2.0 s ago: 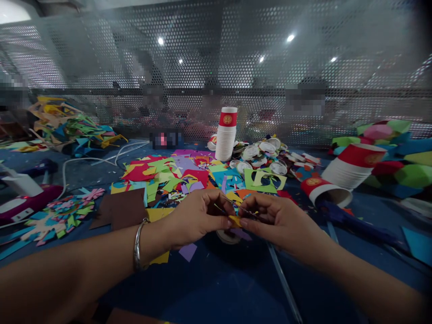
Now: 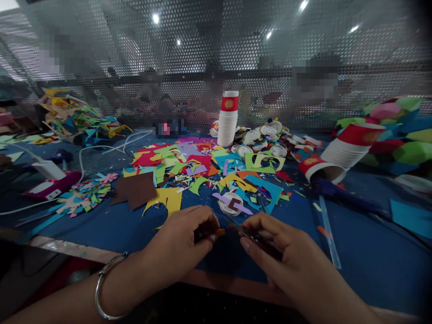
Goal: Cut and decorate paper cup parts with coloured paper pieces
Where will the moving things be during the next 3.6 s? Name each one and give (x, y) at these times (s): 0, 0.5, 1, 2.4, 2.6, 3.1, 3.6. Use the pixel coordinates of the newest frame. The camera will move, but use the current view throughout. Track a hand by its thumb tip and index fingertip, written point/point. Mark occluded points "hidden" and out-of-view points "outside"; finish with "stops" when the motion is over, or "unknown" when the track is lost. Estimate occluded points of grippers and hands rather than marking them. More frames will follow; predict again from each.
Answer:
small yellow paper piece: (220, 232) (219, 236) (220, 232) (221, 222) (222, 223) (222, 225) (222, 227)
small dark-handled scissors: (248, 234) (243, 239) (242, 240) (265, 225) (265, 227) (271, 216) hidden
left hand: (209, 237)/(217, 236) (209, 237)/(219, 239) (209, 237)/(218, 240) (214, 228)/(218, 223) (218, 227)/(219, 223) (223, 228)/(222, 223) (223, 234)/(223, 224)
right hand: (242, 238)/(240, 242) (236, 243)/(233, 246) (241, 247)/(237, 249) (260, 230)/(259, 235) (260, 229)/(258, 235) (263, 217)/(259, 218) unknown

